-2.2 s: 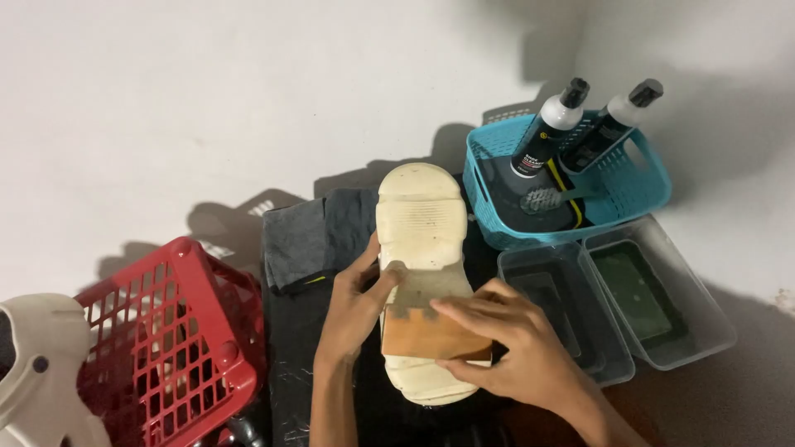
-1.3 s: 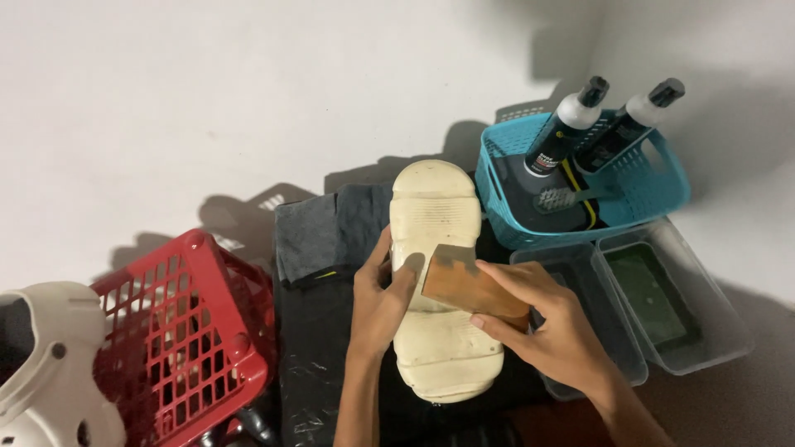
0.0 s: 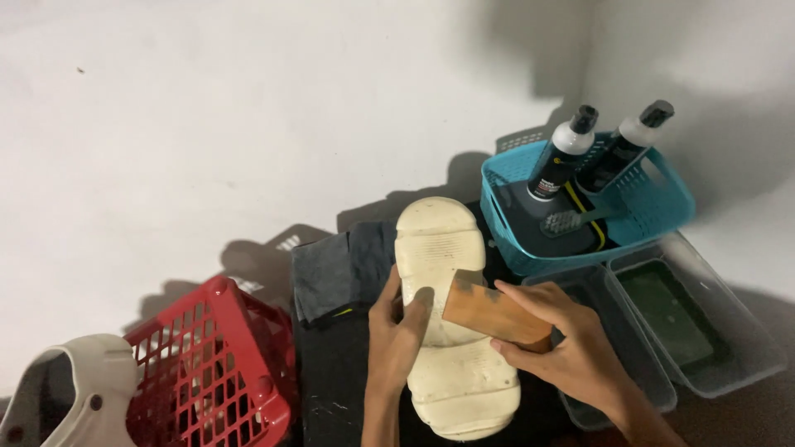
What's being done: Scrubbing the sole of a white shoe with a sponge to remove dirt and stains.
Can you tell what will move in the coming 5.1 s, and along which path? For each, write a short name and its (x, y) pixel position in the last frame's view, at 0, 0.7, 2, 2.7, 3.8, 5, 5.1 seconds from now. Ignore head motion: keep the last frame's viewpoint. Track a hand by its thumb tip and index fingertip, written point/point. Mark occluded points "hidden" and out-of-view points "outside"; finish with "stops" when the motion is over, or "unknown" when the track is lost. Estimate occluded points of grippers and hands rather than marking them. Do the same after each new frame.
wooden scrub brush: (497, 314) (499, 284) (449, 251) (454, 239) (455, 245) (476, 253) (470, 256)
left hand: (427, 288)/(426, 249) (428, 280)/(420, 244) (431, 292)/(411, 253) (424, 284)/(407, 262) (431, 287)/(414, 255) stops
right hand: (498, 345)/(497, 280) (496, 314)/(509, 255) (451, 280)/(460, 231) (453, 263)/(462, 227) (463, 279)/(471, 218) (481, 275)/(475, 223) (475, 280)/(469, 225)

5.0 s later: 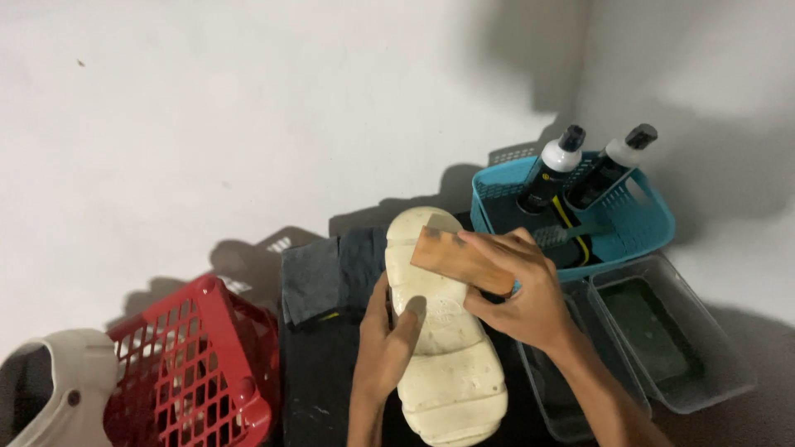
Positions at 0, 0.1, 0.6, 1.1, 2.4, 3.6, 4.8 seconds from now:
wooden scrub brush: (462, 262) (457, 264) (458, 266) (439, 270) (473, 265) (424, 282) (474, 263)
left hand: (415, 293)/(401, 260) (414, 292)/(401, 258) (416, 284)/(398, 258) (411, 286)/(396, 254) (412, 297)/(409, 248) (422, 296)/(407, 256) (425, 295)/(417, 256)
right hand: (467, 283)/(463, 232) (461, 288)/(456, 234) (464, 288)/(456, 233) (439, 297)/(440, 239) (475, 281)/(461, 242) (422, 309)/(425, 257) (480, 287)/(464, 242)

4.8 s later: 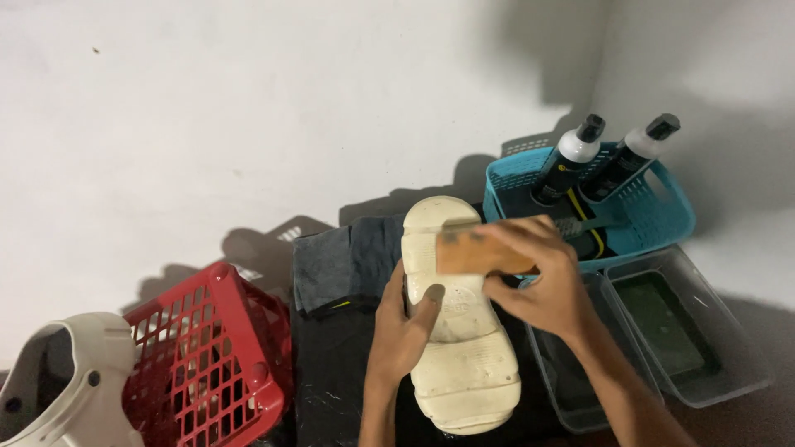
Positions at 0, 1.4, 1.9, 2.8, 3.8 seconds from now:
wooden scrub brush: (487, 252) (462, 277) (487, 260) (463, 275) (456, 267)
left hand: (438, 283)/(429, 244) (444, 284)/(410, 254) (446, 282)/(415, 250) (441, 284)/(403, 233) (439, 287)/(405, 237)
right hand: (492, 276)/(478, 231) (440, 302)/(466, 257) (463, 281)/(493, 216) (444, 298)/(453, 234) (445, 305)/(450, 233)

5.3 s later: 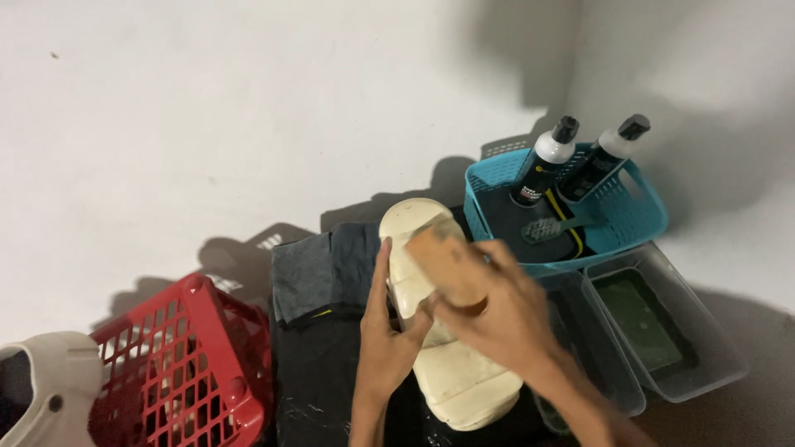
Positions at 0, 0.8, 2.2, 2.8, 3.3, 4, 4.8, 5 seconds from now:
wooden scrub brush: (448, 267) (446, 271) (459, 280) (465, 260) (486, 251) (484, 266) (480, 308) (482, 279)
left hand: (430, 299)/(388, 240) (432, 288)/(390, 233) (431, 275)/(396, 246) (424, 283)/(390, 248) (428, 288)/(393, 248) (428, 285)/(396, 243) (423, 281)/(391, 249) (419, 281)/(393, 249)
right hand: (434, 304)/(453, 244) (433, 302)/(447, 238) (453, 310)/(452, 249) (452, 294)/(462, 241) (473, 284)/(481, 225) (476, 301)/(464, 238) (479, 345)/(453, 282) (477, 314)/(466, 254)

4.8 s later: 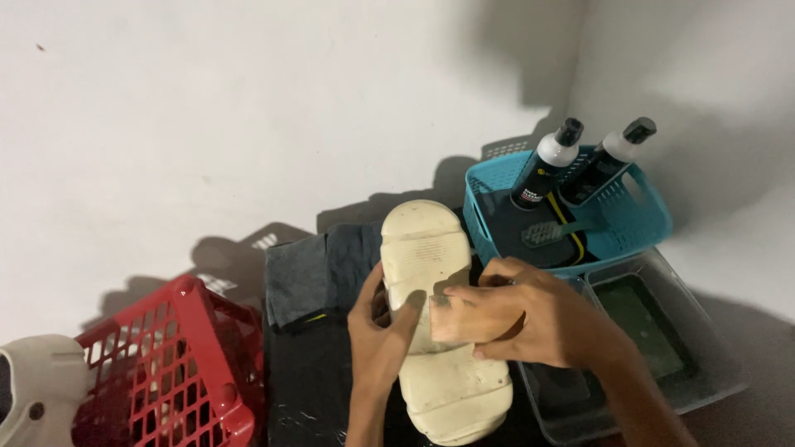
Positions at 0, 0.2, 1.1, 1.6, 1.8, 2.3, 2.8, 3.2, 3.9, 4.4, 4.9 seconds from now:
wooden scrub brush: (478, 317) (481, 287) (473, 281) (473, 276) (470, 301) (468, 317) (462, 299) (465, 320) (441, 300) (438, 327) (441, 323)
left hand: (419, 289)/(387, 254) (416, 289)/(390, 254) (419, 289)/(399, 248) (412, 295)/(408, 248) (410, 292)/(414, 253) (415, 287)/(405, 251) (415, 285)/(409, 249) (409, 282)/(395, 239) (363, 273)/(393, 250) (366, 271)/(397, 249) (398, 276)/(399, 256)
right hand: (477, 355)/(451, 289) (475, 323)/(465, 261) (469, 315)/(458, 252) (471, 311)/(462, 246) (469, 344)/(450, 282) (462, 359)/(441, 293) (451, 338)/(441, 269) (465, 362)/(437, 300) (435, 331)/(425, 269) (435, 361)/(412, 300) (440, 353)/(418, 295)

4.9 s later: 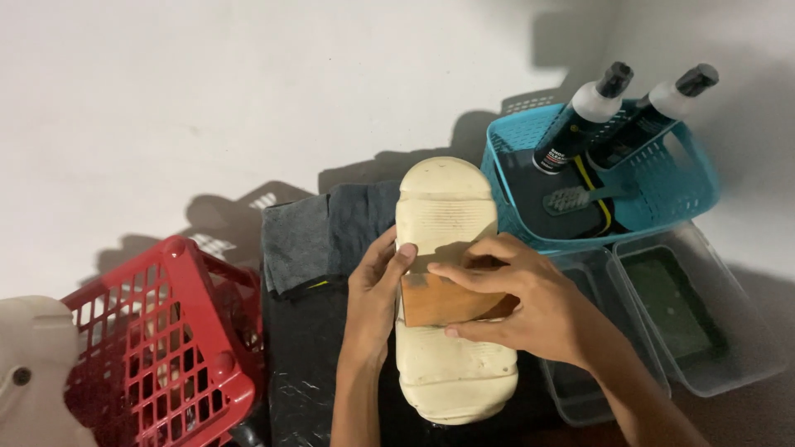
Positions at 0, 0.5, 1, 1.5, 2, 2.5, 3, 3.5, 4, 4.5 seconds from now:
wooden scrub brush: (457, 299) (491, 240) (490, 280) (504, 269) (489, 268) (485, 275) (481, 280) (483, 293) (488, 263) (491, 242)
left hand: (410, 245)/(410, 222) (430, 273)/(420, 223) (426, 263)/(406, 228) (424, 256)/(408, 225) (422, 254)/(408, 224) (427, 245)/(410, 221) (425, 247)/(408, 220) (416, 250)/(400, 223) (412, 258)/(402, 229) (423, 254)/(401, 228)
right hand: (455, 331)/(432, 267) (477, 271)/(484, 209) (494, 321)/(473, 252) (492, 315)/(485, 244) (477, 307)/(475, 233) (475, 310)/(468, 244) (482, 310)/(467, 244) (486, 329)/(466, 265) (484, 306)/(481, 234) (480, 280)/(484, 211)

